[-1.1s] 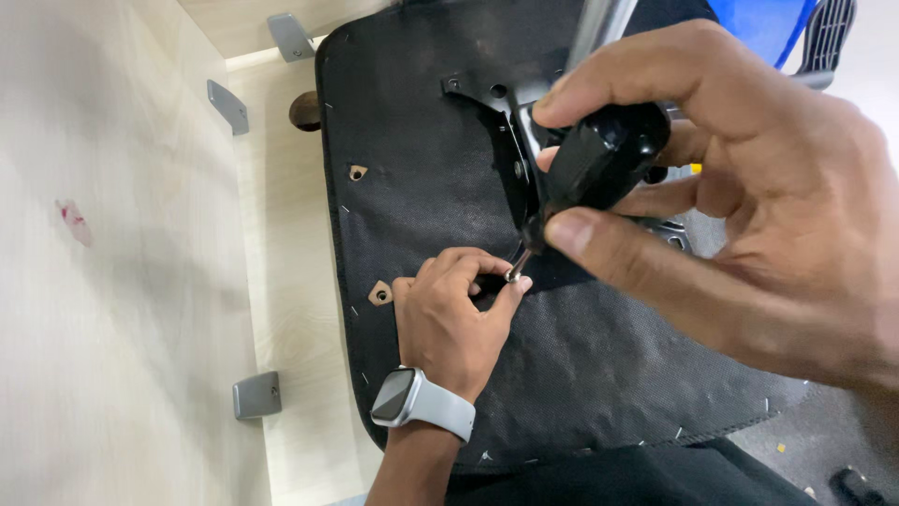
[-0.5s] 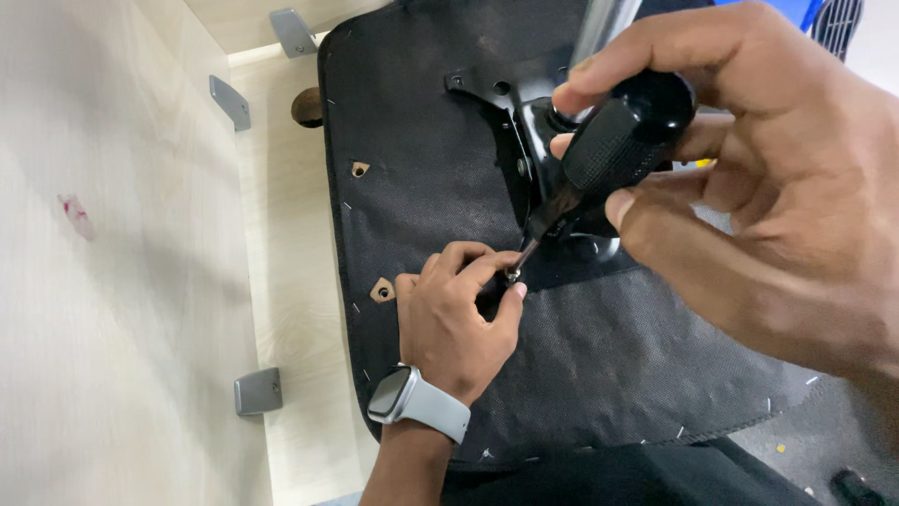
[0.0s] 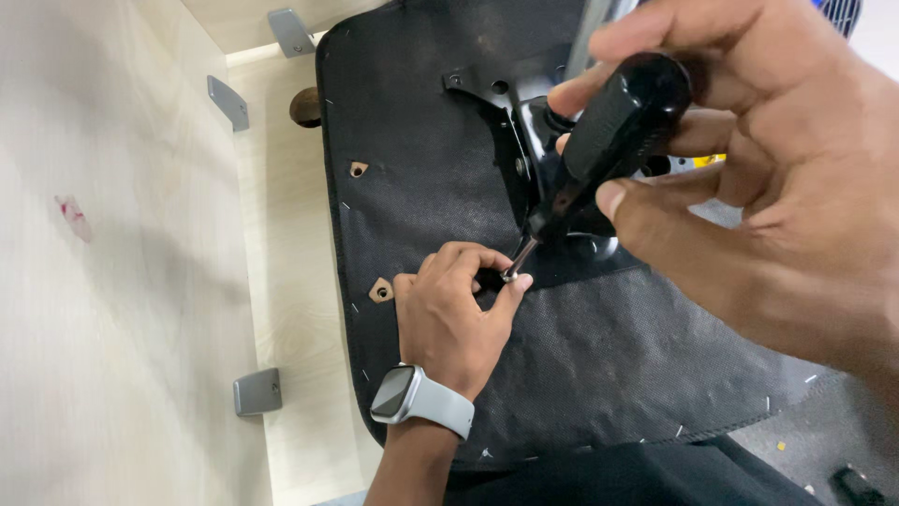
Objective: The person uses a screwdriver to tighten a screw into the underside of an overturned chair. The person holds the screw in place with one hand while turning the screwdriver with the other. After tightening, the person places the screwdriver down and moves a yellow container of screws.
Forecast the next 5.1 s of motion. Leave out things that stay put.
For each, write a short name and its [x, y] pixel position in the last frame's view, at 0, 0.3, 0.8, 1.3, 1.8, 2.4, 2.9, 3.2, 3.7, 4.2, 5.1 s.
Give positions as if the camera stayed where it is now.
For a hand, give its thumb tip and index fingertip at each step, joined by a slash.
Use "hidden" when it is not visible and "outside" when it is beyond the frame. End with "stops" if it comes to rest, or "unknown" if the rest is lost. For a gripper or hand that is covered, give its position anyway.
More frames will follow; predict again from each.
black-handled screwdriver: [593, 159] [580, 179] [591, 172] [577, 190] [574, 204] [583, 197] [585, 198] [601, 179] [561, 188] [571, 203] [574, 208]
right hand: [614, 185]/[616, 48] [565, 206]/[569, 89] [609, 204]/[589, 54] [561, 217]/[546, 117] [567, 247]/[545, 154] [606, 225]/[556, 141] [570, 223]/[536, 145] [605, 197]/[582, 107] [567, 215]/[533, 107] [582, 232]/[536, 155] [606, 233]/[556, 158]

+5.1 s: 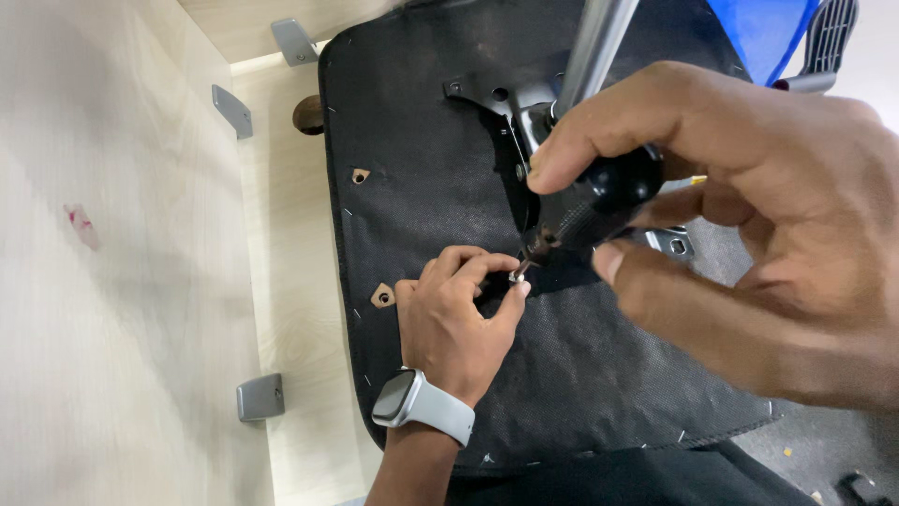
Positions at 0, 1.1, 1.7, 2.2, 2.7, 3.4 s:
black-handled screwdriver: [576, 214] [553, 197] [576, 197] [561, 182] [607, 149] [638, 176]
small silver screw: [515, 278] [516, 276] [515, 277] [512, 278] [512, 273] [495, 247]
left hand: [525, 285]/[513, 270] [524, 287]/[510, 278] [525, 285]/[512, 272] [532, 282]/[509, 281] [527, 281]/[508, 277] [506, 253]/[499, 235]
right hand: [608, 238]/[557, 165] [564, 217]/[543, 103] [546, 229]/[548, 161] [575, 207]/[555, 93] [631, 163]/[624, 69] [756, 149]/[782, 114]

